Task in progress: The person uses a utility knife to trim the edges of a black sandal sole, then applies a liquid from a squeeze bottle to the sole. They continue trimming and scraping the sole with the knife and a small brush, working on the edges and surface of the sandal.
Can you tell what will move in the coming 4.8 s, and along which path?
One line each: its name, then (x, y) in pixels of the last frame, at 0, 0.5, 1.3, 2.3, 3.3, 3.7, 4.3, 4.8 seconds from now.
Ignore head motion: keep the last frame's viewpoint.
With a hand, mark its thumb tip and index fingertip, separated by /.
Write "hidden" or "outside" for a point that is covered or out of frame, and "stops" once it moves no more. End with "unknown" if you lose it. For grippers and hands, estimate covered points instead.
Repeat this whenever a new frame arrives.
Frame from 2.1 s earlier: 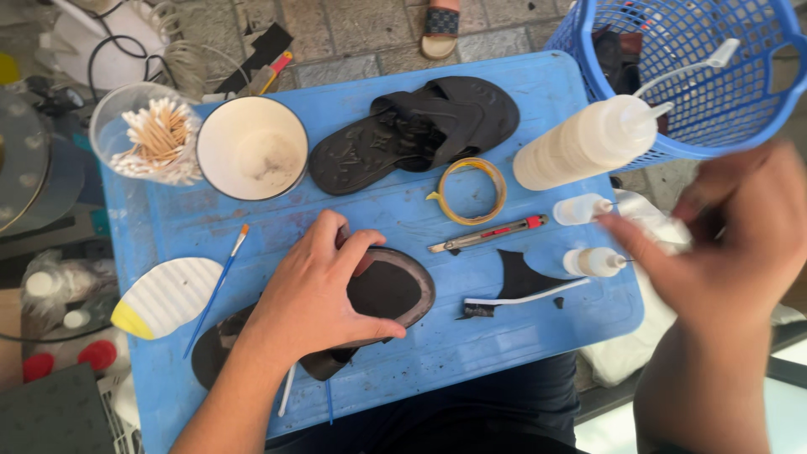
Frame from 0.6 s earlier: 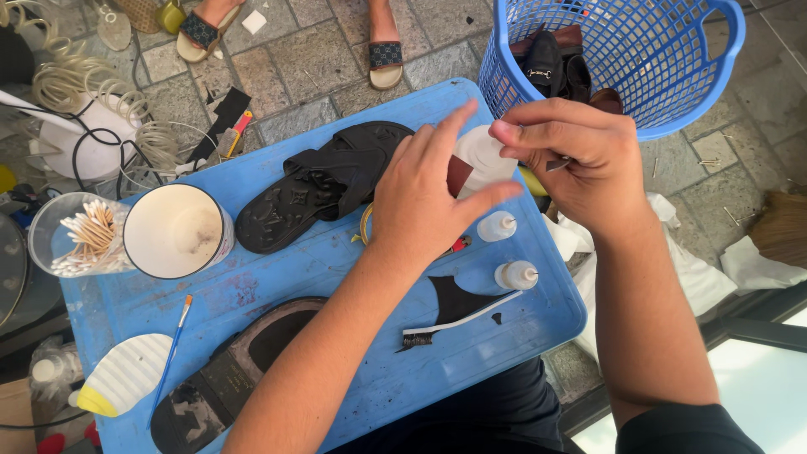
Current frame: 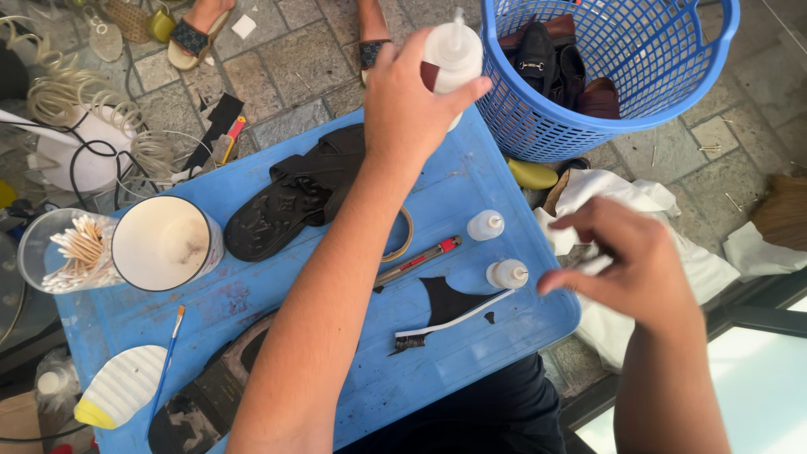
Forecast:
small clear dropper bottle: (485, 226) (485, 226) (456, 139) (448, 126) stops
small yellowish dropper bottle: (507, 274) (530, 256) (478, 124) (469, 104) stops
black sandal with worn sole: (242, 381) (242, 381) (242, 381) (242, 381) (242, 381) (242, 381) (229, 366) (232, 358)
reddish-brown sandpaper piece: (429, 76) (415, 83) hidden hidden hidden hidden (372, 207) (372, 207)
long thin metal blade: (560, 228) (577, 280) (506, 134) hidden (422, 191) (419, 192) (415, 237) (377, 243)
left hand: (489, 89)/(442, 33) (473, 95)/(406, 28) (465, 161)/(443, 135) (252, 272)/(253, 242) (385, 225)/(386, 219) (384, 223)/(388, 212) (337, 368)/(302, 278) (336, 345)/(318, 293)
right hand: (534, 281)/(554, 225) (532, 270)/(540, 232) (474, 148)/(485, 103) (463, 182)/(450, 166) (405, 201)/(407, 186) (399, 202)/(402, 188) (360, 273)/(353, 237) (361, 292)/(326, 280)

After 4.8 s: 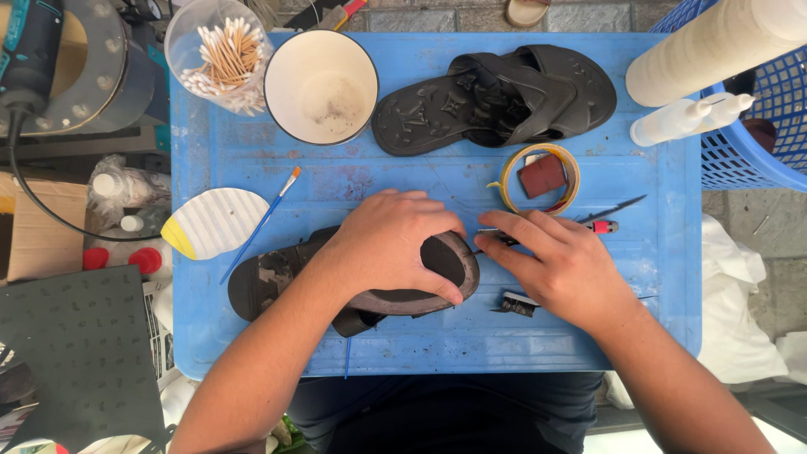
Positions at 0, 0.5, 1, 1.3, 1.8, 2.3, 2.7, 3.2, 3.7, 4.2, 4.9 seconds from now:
long thin metal blade: (564, 226) (566, 227) (577, 228) (579, 226) (581, 232) (582, 234) stops
right hand: (508, 265)/(483, 237) (497, 258)/(482, 243) (503, 259)/(487, 247) (501, 257)/(484, 246) (507, 265)/(487, 254) (504, 264)/(486, 254) (506, 267)/(487, 258) stops

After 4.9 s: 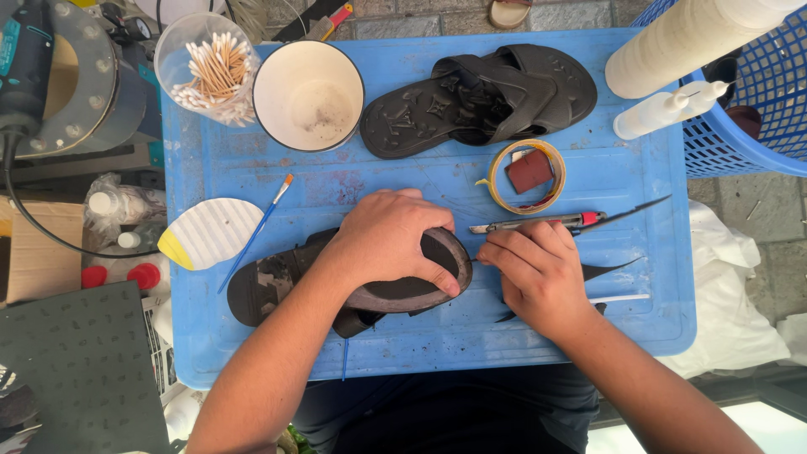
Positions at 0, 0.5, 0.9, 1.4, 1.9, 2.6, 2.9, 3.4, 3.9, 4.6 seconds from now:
long thin metal blade: (572, 228) (576, 231) (577, 232) (579, 236) (572, 233) (572, 234) (571, 236) (560, 239) (562, 222) (560, 224)
left hand: (454, 301)/(442, 238) (457, 298)/(443, 236) (456, 299)/(443, 236) (456, 298)/(443, 236) (455, 299)/(442, 237) (454, 297)/(442, 237) (454, 301)/(444, 237) (453, 274)/(448, 226) (455, 231)/(445, 206) (453, 268)/(442, 210)
right hand: (499, 257)/(484, 251) (501, 256)/(485, 249) (505, 256)/(487, 246) (505, 259)/(488, 253) (501, 258)/(485, 251) (500, 261)/(485, 256) (502, 264)/(485, 259) (496, 238)/(496, 231) (476, 239)/(479, 226) (469, 235)/(470, 225)

